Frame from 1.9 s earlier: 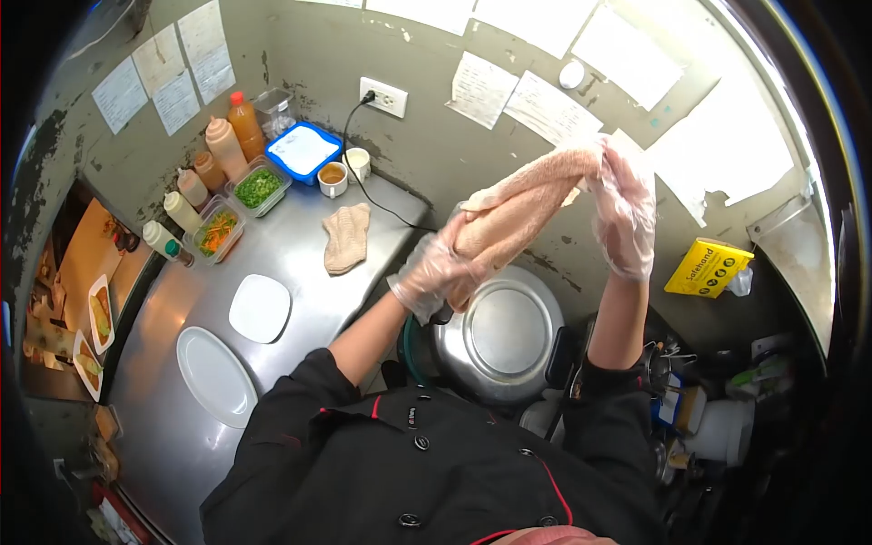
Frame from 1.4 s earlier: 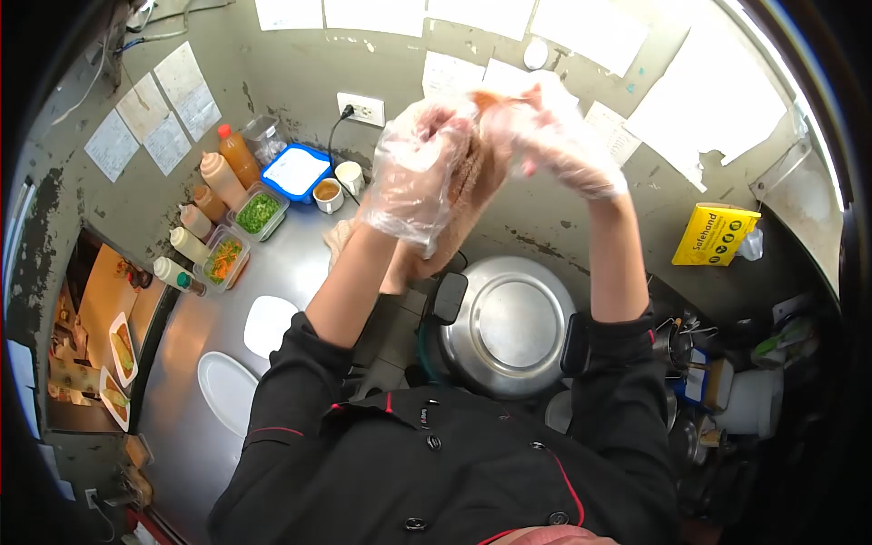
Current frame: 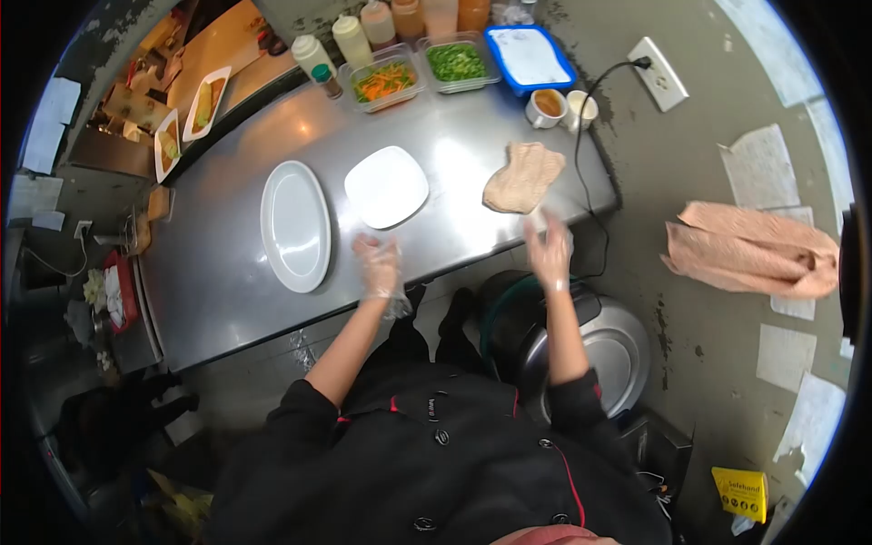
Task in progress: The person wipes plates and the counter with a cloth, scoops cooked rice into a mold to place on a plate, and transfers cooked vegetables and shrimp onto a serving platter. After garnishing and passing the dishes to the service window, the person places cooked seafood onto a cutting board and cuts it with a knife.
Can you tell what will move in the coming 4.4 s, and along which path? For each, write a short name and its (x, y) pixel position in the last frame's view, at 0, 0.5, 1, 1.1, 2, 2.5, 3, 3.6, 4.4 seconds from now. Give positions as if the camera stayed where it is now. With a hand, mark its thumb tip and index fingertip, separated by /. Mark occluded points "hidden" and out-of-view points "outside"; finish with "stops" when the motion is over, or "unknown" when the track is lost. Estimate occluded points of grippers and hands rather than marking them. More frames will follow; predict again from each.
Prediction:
small beige wiping cloth: (523, 177) (475, 185) (381, 245) (453, 196) (356, 243) (264, 186) (280, 205) (241, 325) (189, 277)
small white square plate: (387, 187) (389, 163) (312, 142) (323, 144) (402, 162) stops
white oval platter: (296, 226) (296, 226) (296, 226) (296, 226) (295, 225) (192, 306) (169, 358) (241, 249) (289, 216)
left hand: (390, 239)/(368, 232) (361, 176)/(356, 177) (273, 156)/(276, 153) (285, 156)/(288, 152) (279, 246)/(265, 250) (175, 331)/(173, 326) (165, 380)/(166, 382) (227, 273)/(223, 269) (176, 339)/(167, 333)
right hand: (526, 224)/(547, 210) (479, 198)/(479, 169) (391, 255)/(383, 235) (454, 199)/(450, 187) (368, 269)/(359, 234) (272, 201)/(261, 186) (284, 213)/(275, 191) (268, 344)/(261, 334) (193, 283)/(186, 271)

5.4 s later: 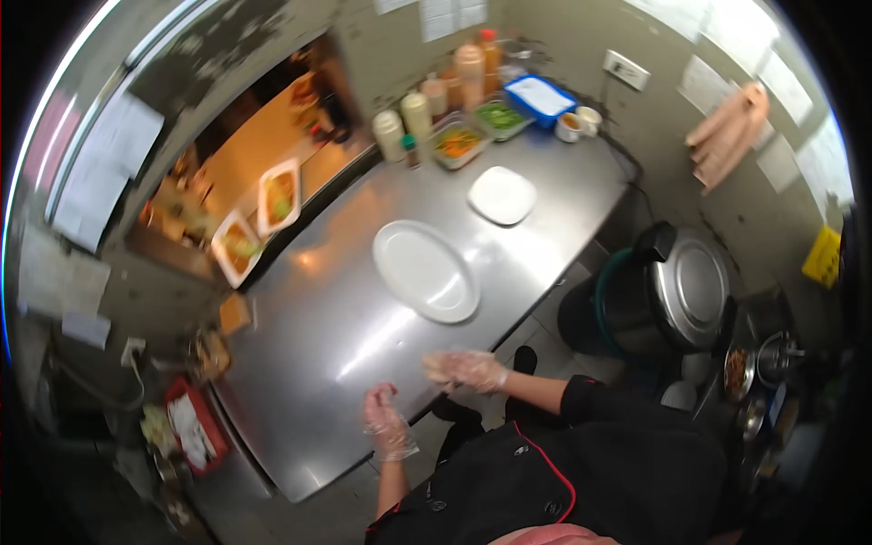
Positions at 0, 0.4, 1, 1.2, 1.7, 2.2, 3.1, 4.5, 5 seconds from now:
small beige wiping cloth: (441, 368) (576, 190) (615, 160) stops
hinged rice cooker lid: (692, 287) (692, 287) (692, 287) (725, 279) (776, 326) stops
blue rice paddle: hidden hidden hidden hidden (711, 304) (700, 316) (672, 289) (697, 347) (692, 306)
left hand: (384, 390)/(390, 390) (532, 328)/(534, 325) (594, 279)/(594, 283) (619, 252)/(615, 256) (652, 239)/(651, 238) (665, 232)/(660, 226) (667, 228)/(650, 230) stops
right hand: (451, 384)/(437, 365) (585, 193)/(580, 182) (637, 248)/(641, 249) (685, 243)/(690, 245) (825, 310)/(829, 312) (708, 301)/(707, 304) (677, 274)/(676, 275) (686, 347)/(681, 347) (688, 310)/(688, 314)

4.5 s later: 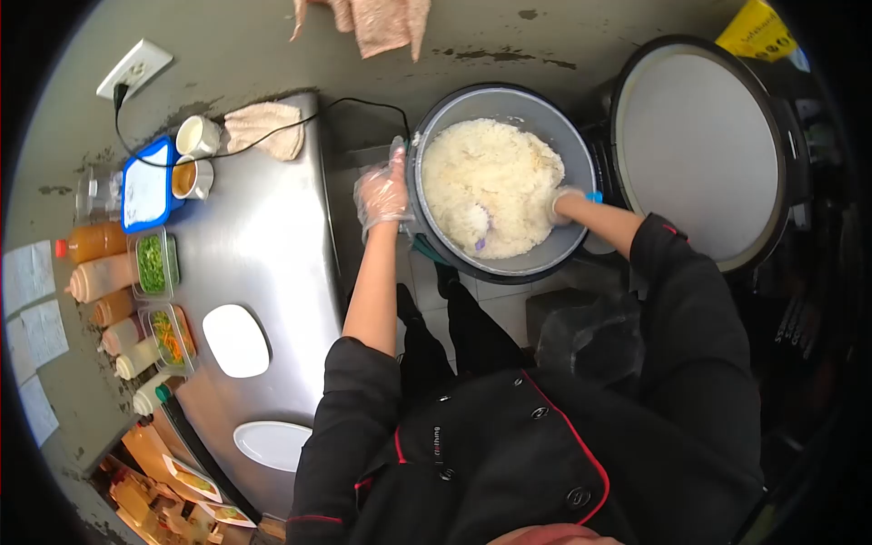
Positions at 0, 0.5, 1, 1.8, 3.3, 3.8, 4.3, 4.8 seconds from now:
blue rice paddle: (579, 199) (534, 164) (545, 232) (539, 164) (513, 154) stops
purple plastic cup mold: (478, 232) (478, 232) (478, 232) (478, 232) (476, 222) (470, 234) (470, 231) (506, 209)
right hand: (563, 217)/(558, 216) (533, 180)/(538, 179) (517, 228)/(518, 225) (530, 167)/(539, 172) (464, 246)/(461, 243) (488, 221)/(501, 219) (465, 234)/(469, 227) (510, 196)/(514, 203)

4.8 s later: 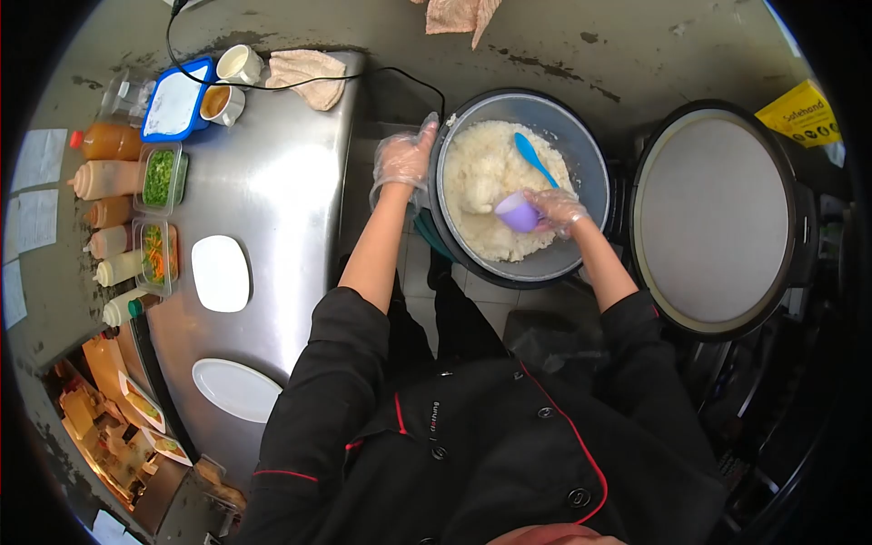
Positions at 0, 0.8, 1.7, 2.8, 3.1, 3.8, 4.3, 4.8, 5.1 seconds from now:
blue rice paddle: (535, 161) (535, 161) (535, 161) (574, 224) (586, 227) (602, 223) (578, 237) (588, 224) (576, 233)
purple plastic cup mold: (518, 213) (478, 224) (527, 174) (562, 200) (570, 207) (565, 203) (542, 169) (547, 189) (530, 195)
molded portion of white rice: hidden hidden (537, 167) (579, 202) (589, 210) (580, 217) (555, 174) (551, 186) (549, 193)
left hand: (435, 125)/(417, 147) (434, 127)/(416, 143) (534, 205)/(525, 205) (568, 150)/(548, 179) (595, 159)/(570, 180) (599, 161)/(573, 176) (555, 109)/(537, 136) (568, 129)/(553, 153) (543, 132)/(527, 154)
right hand: (526, 201)/(527, 209) (491, 232)/(490, 229) (529, 203)/(519, 187) (577, 228)/(558, 248) (581, 239)/(560, 257) (596, 221)/(586, 217) (584, 239)/(582, 231) (568, 244)/(578, 214) (573, 245)/(573, 220)

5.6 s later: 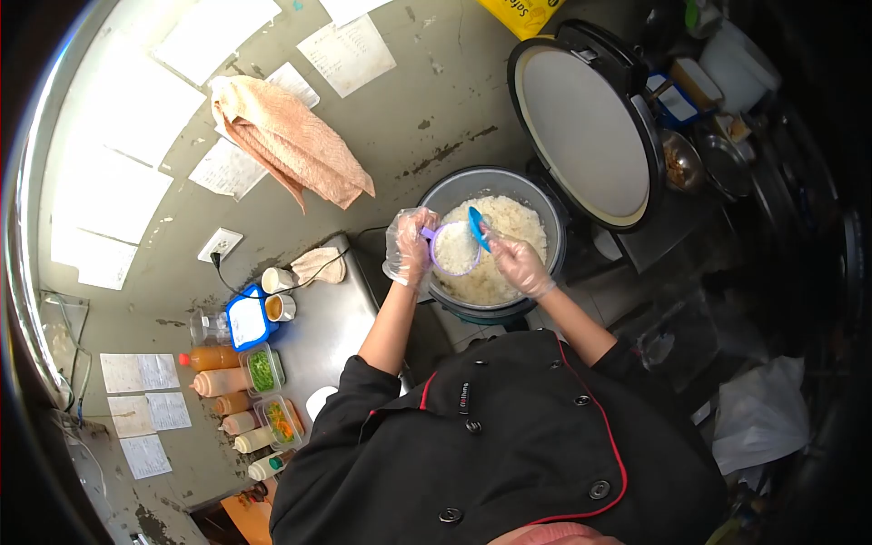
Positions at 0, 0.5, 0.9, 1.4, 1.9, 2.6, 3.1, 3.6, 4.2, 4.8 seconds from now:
blue rice paddle: (484, 236) (474, 245) (467, 251) (476, 238) (507, 232) (459, 239) (519, 229) (501, 248) hidden hidden
purple plastic cup mold: (454, 248) (454, 253) (452, 253) (456, 259) (457, 244) (452, 242) (458, 257) (425, 292) (343, 391) (328, 415)
molded portion of white rice: (456, 247) (462, 258) (462, 258) (462, 258) (460, 241) (458, 248) (456, 252) (420, 291) (343, 390) hidden
left hand: (424, 215)/(426, 225) (433, 214)/(431, 233) (422, 218)/(429, 235) (425, 227)/(432, 244) (417, 224)/(429, 238) (419, 221)/(429, 237) (415, 245)/(417, 252) (382, 317)/(389, 315) (390, 475)/(381, 478) (404, 526)/(398, 528)
right hand: (495, 242)/(484, 246) (480, 260)/(470, 242) (474, 268)/(462, 253) (488, 251)/(475, 230) (500, 226)/(487, 226) (473, 249)/(463, 242) (469, 223)/(454, 231) (467, 239)/(464, 235) (313, 389)/(317, 394) (321, 429)/(308, 423)

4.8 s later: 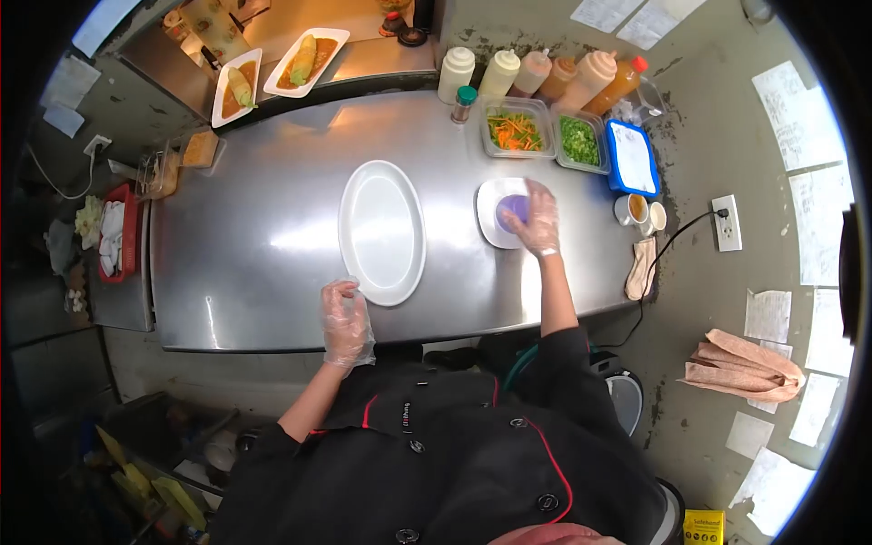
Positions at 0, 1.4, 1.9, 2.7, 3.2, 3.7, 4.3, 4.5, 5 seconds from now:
purple plastic cup mold: (514, 213) (575, 439) hidden hidden hidden hidden hidden hidden hidden
metal pan of cooked vegetables: hidden hidden hidden hidden hidden hidden (256, 519) (256, 521) (208, 473)

